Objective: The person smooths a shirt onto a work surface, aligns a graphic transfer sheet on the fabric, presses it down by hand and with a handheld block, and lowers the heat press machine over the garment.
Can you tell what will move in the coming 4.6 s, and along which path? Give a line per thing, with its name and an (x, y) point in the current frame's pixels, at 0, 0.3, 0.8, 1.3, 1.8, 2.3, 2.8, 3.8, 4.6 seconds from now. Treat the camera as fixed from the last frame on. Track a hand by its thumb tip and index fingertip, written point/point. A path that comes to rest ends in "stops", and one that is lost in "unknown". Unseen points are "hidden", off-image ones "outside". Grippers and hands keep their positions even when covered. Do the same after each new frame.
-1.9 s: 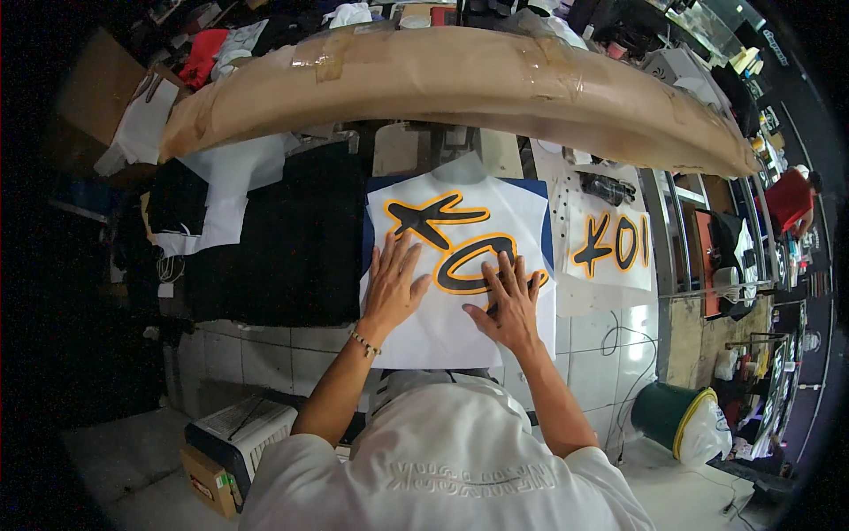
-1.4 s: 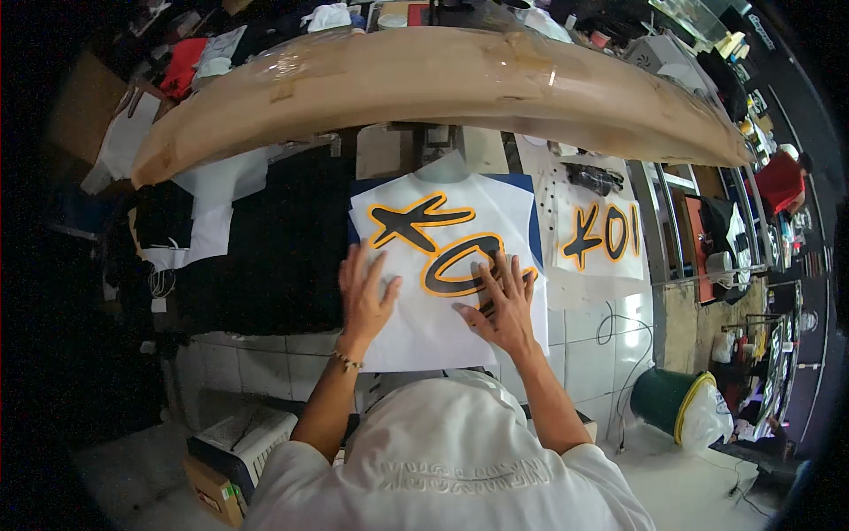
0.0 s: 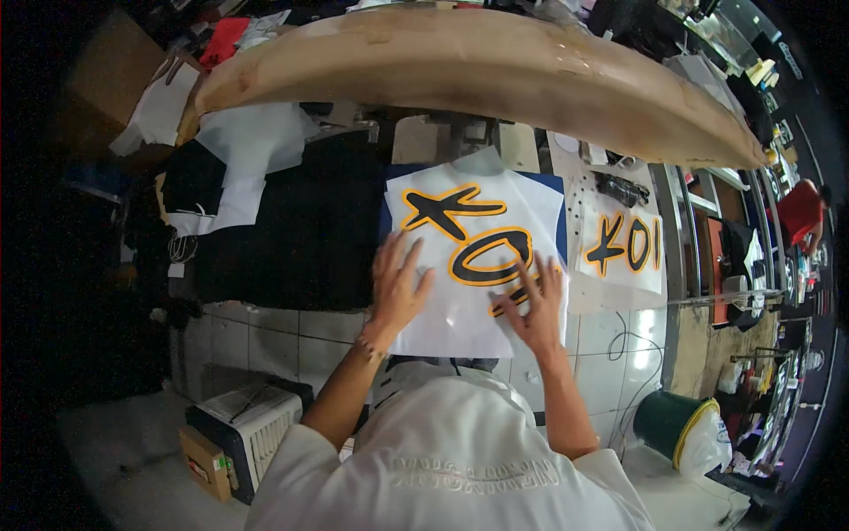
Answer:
left hand: (431, 269)/(416, 234) (444, 257)/(426, 221) (442, 262)/(427, 229) (370, 295)/(364, 287) (378, 351)/(373, 357) (377, 351)/(371, 356) (380, 349)/(372, 350) (460, 241)/(457, 214) (453, 249)/(445, 220)
right hand: (504, 297)/(519, 261) (467, 293)/(481, 251) (452, 265)/(470, 219) (558, 308)/(568, 300) (558, 353)/(564, 357) (561, 350)/(567, 355) (563, 348)/(567, 353) (465, 260)/(476, 223) (462, 262)/(475, 221)

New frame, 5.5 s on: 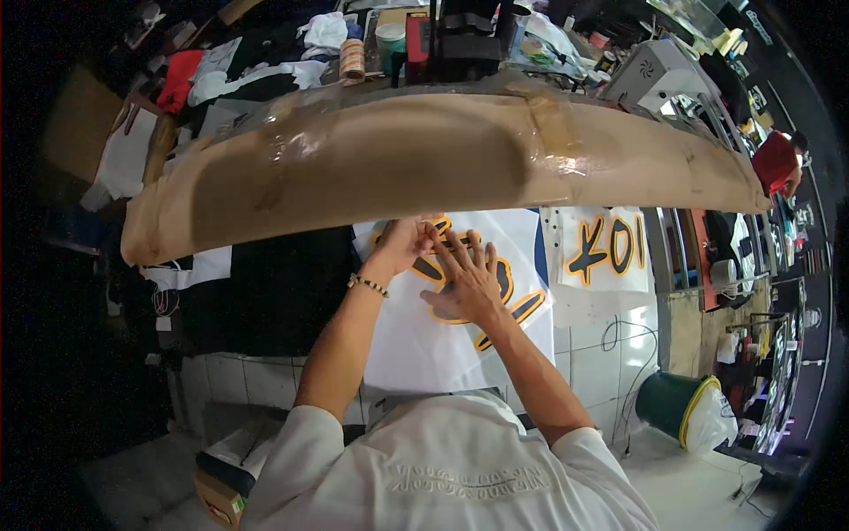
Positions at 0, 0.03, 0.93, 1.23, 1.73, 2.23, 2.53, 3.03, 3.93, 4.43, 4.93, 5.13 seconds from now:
left hand: (425, 203)/(441, 211) (425, 203)/(441, 211) (414, 203)/(433, 224) (415, 201)/(433, 221) (415, 204)/(428, 213) (414, 210)/(423, 218) (408, 208)/(418, 215) (414, 212)/(419, 215) (415, 213)/(419, 221) (439, 223)/(444, 233) (396, 291)/(383, 262) (389, 288)/(382, 263)

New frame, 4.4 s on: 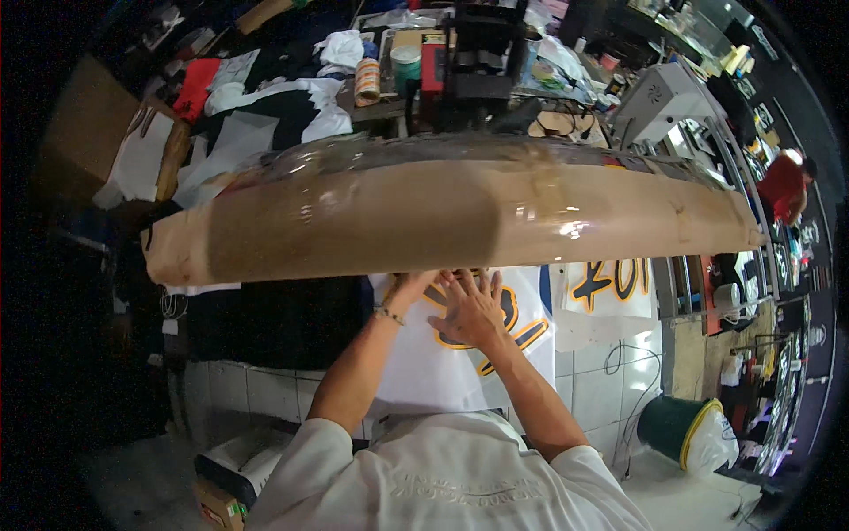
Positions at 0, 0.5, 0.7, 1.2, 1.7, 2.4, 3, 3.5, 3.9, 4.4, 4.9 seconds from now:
left hand: (449, 247)/(453, 257) (405, 311)/(393, 283) (398, 308)/(392, 284) (437, 339)/(421, 310) (419, 323)/(393, 293) (418, 314)/(395, 282) (414, 313)/(396, 287) (388, 283)/(383, 262) (380, 274)/(381, 255) (384, 275)/(384, 255) (387, 281)/(384, 255)
right hand: (434, 319)/(448, 269) (434, 317)/(435, 270) (436, 315)/(435, 268) (436, 316)/(436, 269) (435, 314)/(436, 268) (430, 312)/(436, 266) (428, 312)/(437, 265) (429, 314)/(429, 264) stops

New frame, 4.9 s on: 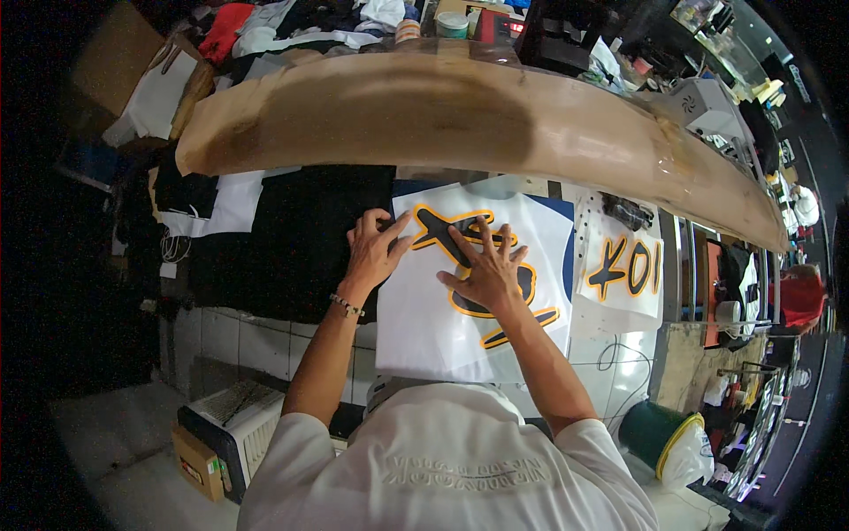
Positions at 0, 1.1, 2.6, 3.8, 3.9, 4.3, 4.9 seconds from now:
left hand: (408, 239)/(409, 212) (409, 239)/(405, 215) (401, 192)/(408, 208) (423, 274)/(403, 236) stops

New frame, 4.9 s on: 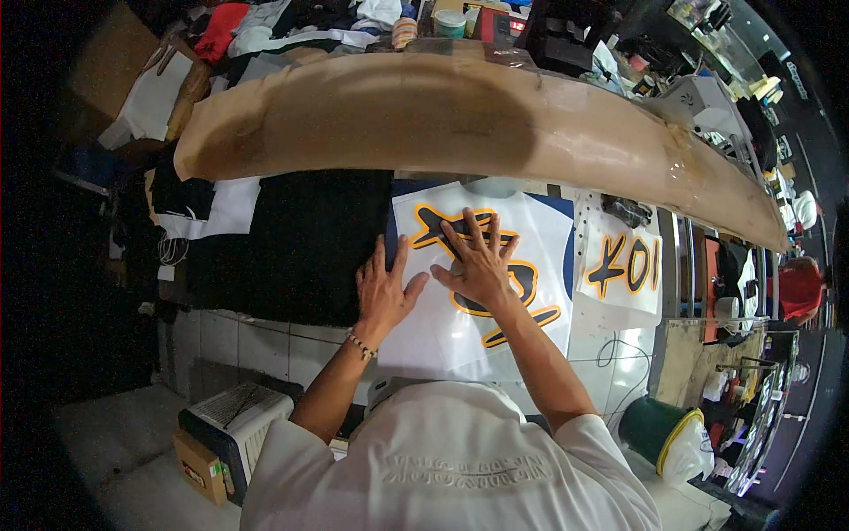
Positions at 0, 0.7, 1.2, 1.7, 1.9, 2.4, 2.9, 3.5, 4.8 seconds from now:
left hand: (424, 273)/(404, 235) (425, 273)/(405, 233) (426, 273)/(404, 232) (425, 275)/(403, 231) (427, 277)/(404, 234) (443, 297)/(431, 260) (444, 299)/(432, 262) (448, 300)/(432, 262) (432, 276)/(404, 232)

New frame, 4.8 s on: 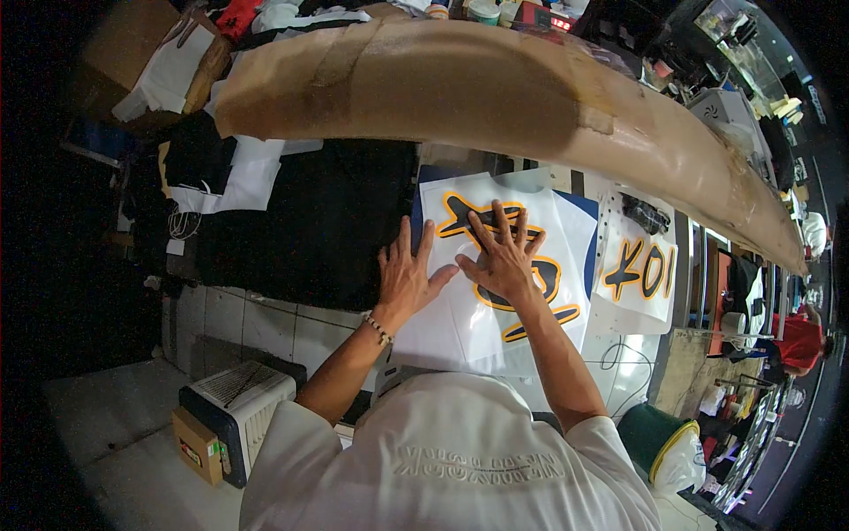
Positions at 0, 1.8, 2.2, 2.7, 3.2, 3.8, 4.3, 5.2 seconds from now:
KOI graphic transfer sheet: (501, 263) (515, 269) (515, 269) (515, 269) (515, 269) (515, 269) (527, 264) (529, 266)
left hand: (453, 266)/(428, 219) (416, 188)/(428, 195) (445, 219)/(439, 193) (476, 194)/(472, 174) (475, 205)/(474, 186) (491, 233)/(490, 203) (486, 226)/(485, 200) (480, 223)/(479, 199)
right hand: (460, 260)/(473, 214) (463, 248)/(467, 229) (457, 254)/(469, 224) (454, 258)/(477, 219) (451, 255)/(482, 212) (481, 255)/(506, 218) (479, 249)/(507, 212) (534, 319)/(550, 299)

